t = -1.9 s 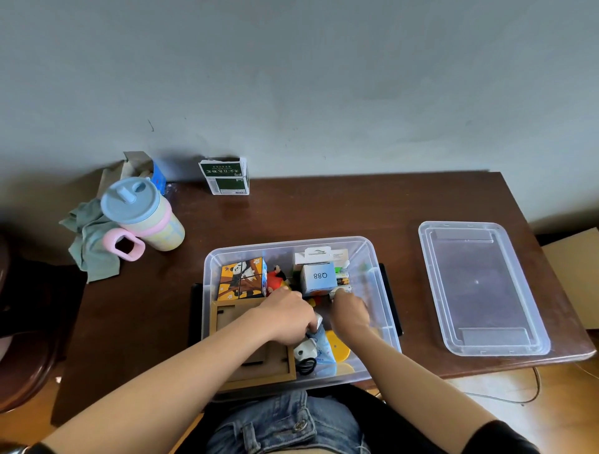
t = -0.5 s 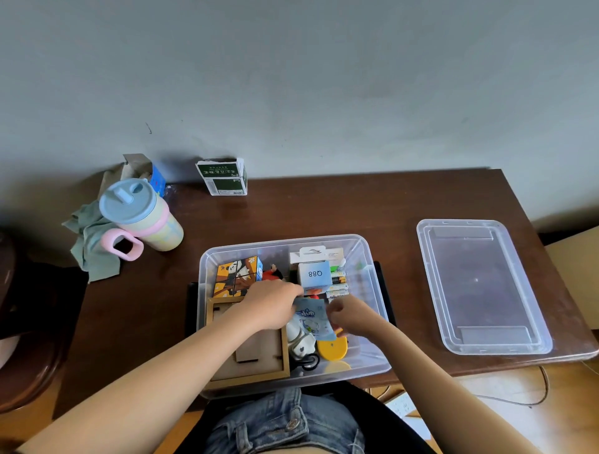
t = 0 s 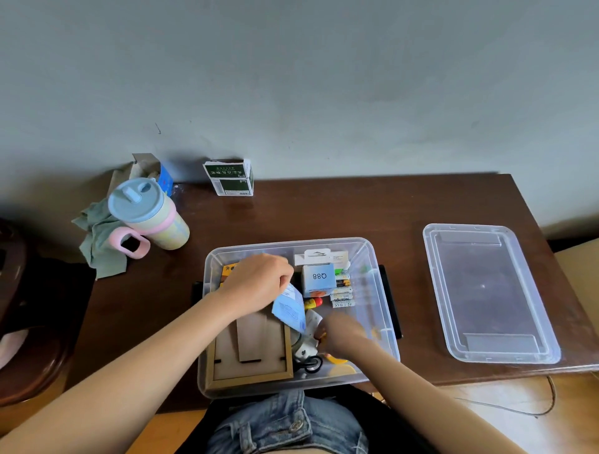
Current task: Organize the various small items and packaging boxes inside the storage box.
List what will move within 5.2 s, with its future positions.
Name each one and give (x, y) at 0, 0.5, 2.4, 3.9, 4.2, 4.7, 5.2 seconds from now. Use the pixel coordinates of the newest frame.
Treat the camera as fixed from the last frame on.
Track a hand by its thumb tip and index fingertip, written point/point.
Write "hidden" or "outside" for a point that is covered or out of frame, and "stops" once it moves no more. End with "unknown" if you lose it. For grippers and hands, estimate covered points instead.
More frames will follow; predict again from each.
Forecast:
light blue wipes packet: (289, 307) (302, 301) (257, 353) (263, 347) stops
colorful panda box: (228, 271) (228, 271) (228, 271) (228, 271) (228, 271) (228, 271) (251, 265)
left hand: (270, 276)/(275, 290) (291, 282)/(271, 300) (300, 319)/(302, 312) (274, 303)/(278, 285) (270, 303)/(270, 278) (271, 303)/(270, 287) (267, 281)/(263, 262)
right hand: (320, 346)/(319, 339) (321, 329)/(323, 333) (340, 322)/(351, 310) (312, 312)/(320, 311) (317, 317)/(310, 312) (314, 311)/(302, 297) (295, 311)/(297, 303)

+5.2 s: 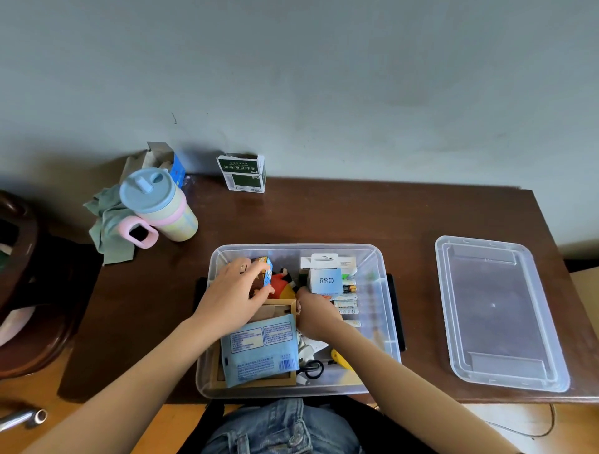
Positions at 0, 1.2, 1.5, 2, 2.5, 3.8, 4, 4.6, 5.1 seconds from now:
colorful panda box: (259, 272) (259, 266) (285, 262) (342, 318) (350, 347) hidden hidden (339, 337) (339, 347)
wooden photo frame: (257, 332) (265, 328) (308, 326) stops
left hand: (272, 283)/(270, 263) (257, 270)/(254, 259) (278, 263)/(290, 239) (341, 329)/(342, 302) (248, 275)/(250, 265) (244, 282)/(246, 277) (240, 274)/(244, 272) (345, 299)/(336, 302) (355, 319)/(354, 313)
right hand: (298, 314)/(300, 306) (309, 308)/(304, 311) (318, 290)/(301, 278) (353, 308)/(345, 317) (342, 306)/(352, 333) (353, 307)/(350, 300) (351, 319)/(351, 308) (322, 341)/(337, 322) (329, 353)/(336, 338)

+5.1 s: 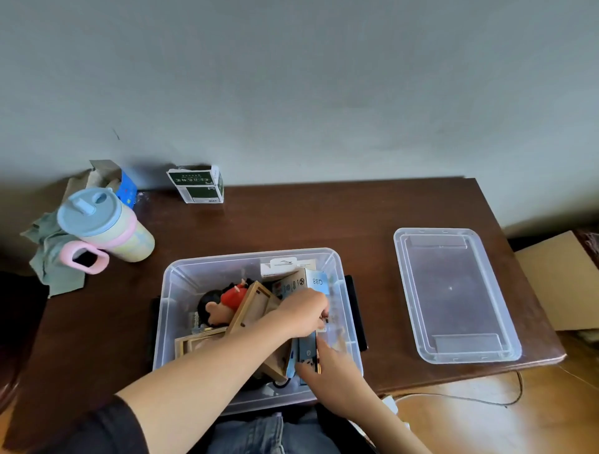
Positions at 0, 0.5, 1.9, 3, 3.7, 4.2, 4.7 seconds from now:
colorful panda box: (308, 349) (308, 356) (314, 361) (315, 367) (312, 365) (310, 364) (305, 347)
bunch of small batteries: hidden hidden hidden hidden hidden (209, 277) (312, 310)
left hand: (321, 319)/(321, 313) (316, 318)/(305, 333) (216, 284)/(218, 287) (212, 312)/(215, 308) (200, 301)/(207, 300) (200, 270)/(202, 268) (304, 307)/(306, 310)
right hand: (296, 357)/(303, 340) (302, 360)/(311, 334) (293, 330)/(311, 319) (291, 337)/(308, 327) (294, 342)/(307, 328) (292, 336)/(301, 326) (289, 355)/(321, 313)

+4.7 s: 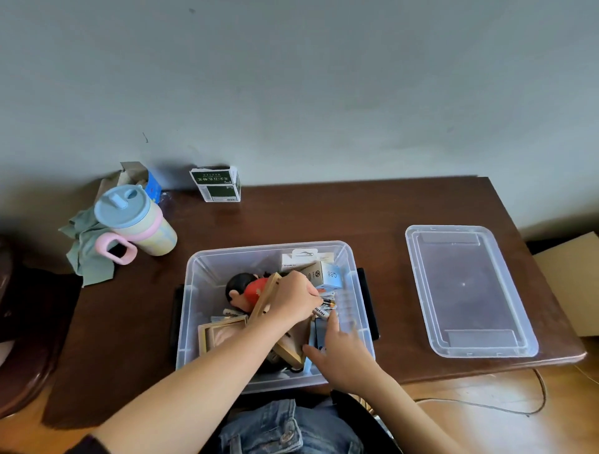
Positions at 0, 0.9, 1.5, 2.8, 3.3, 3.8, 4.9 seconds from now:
light blue wipes packet: (310, 351) (310, 351) hidden (320, 351) (288, 294) (205, 285) (205, 285)
colorful panda box: (319, 333) (324, 333) (318, 339) (175, 359) (164, 354) stops
wooden photo frame: (281, 328) (281, 328) (281, 328) (281, 328) (281, 328) (280, 330) (267, 325)
yellow tape measure: hidden hidden hidden (314, 352) (314, 352) (314, 352) (299, 338)
left hand: (317, 297)/(320, 300) (312, 300)/(312, 301) (329, 362)/(325, 304) (255, 310)/(257, 290) (242, 272)/(242, 268) (282, 300)/(287, 286) (252, 301)/(274, 275)
right hand: (303, 341)/(334, 304) (317, 334)/(327, 327) (334, 324)/(337, 342) (324, 323)/(330, 325) (312, 282)/(310, 285) (332, 316)/(331, 319) (303, 329)/(293, 314)

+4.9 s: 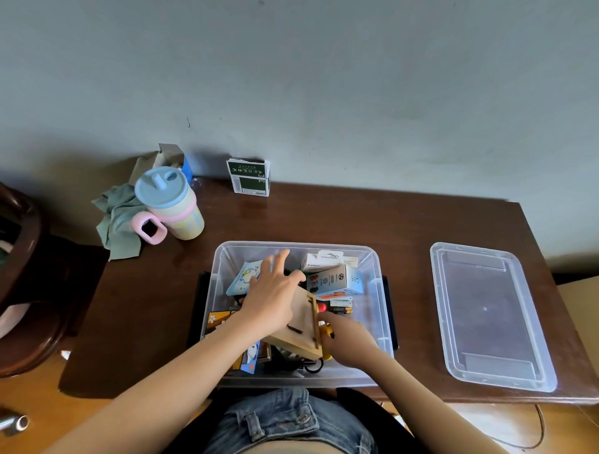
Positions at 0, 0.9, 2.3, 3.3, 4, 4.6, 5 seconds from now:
light blue wipes packet: (244, 278) (244, 278) (244, 278) (242, 327) (244, 352) stops
wooden photo frame: (295, 324) (283, 302) stops
yellow tape measure: (326, 341) (327, 319) (283, 363) (286, 351) stops
left hand: (277, 297)/(300, 275) (328, 335)/(334, 308) (305, 340)/(308, 340) (237, 312)/(245, 297) (211, 302)/(214, 289) (217, 288)/(217, 273) (199, 276)/(211, 270)
right hand: (323, 332)/(312, 316) (332, 315)/(332, 303) (328, 307)/(318, 318) (292, 252)/(284, 260) (236, 293)/(239, 290) (234, 288)/(239, 288) (236, 299)/(238, 295)

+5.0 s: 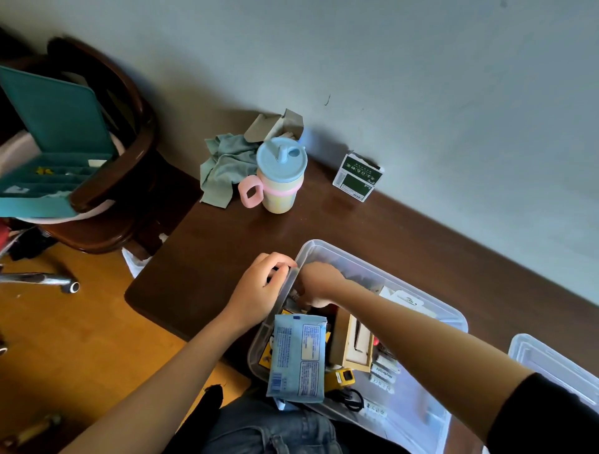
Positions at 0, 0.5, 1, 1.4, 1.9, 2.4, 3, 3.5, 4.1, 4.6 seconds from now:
wooden photo frame: (353, 339) (353, 339) (360, 331) (369, 325) (291, 269) (300, 346) (300, 357) stops
cartoon boy figurine in red shirt: (353, 323) (353, 323) (353, 323) (353, 323) (353, 323) (342, 307) (391, 379) (386, 381) (393, 380) (399, 383)
left hand: (284, 265)/(297, 264) (338, 278)/(346, 275) (360, 313)/(352, 280) (353, 300)/(366, 281) (275, 235)/(290, 228) (302, 296)/(300, 299) (304, 318)/(308, 315) (309, 324)/(334, 316) (378, 356)/(366, 338) (374, 381)/(380, 348)
right hand: (300, 295)/(302, 292) (375, 318)/(379, 315) (394, 387)/(385, 375) (377, 373)/(379, 366) (372, 292)/(359, 287) (323, 289)/(328, 268) (375, 368)/(366, 331) (355, 296)/(346, 292) (405, 344)/(410, 350) (427, 358)/(430, 364)

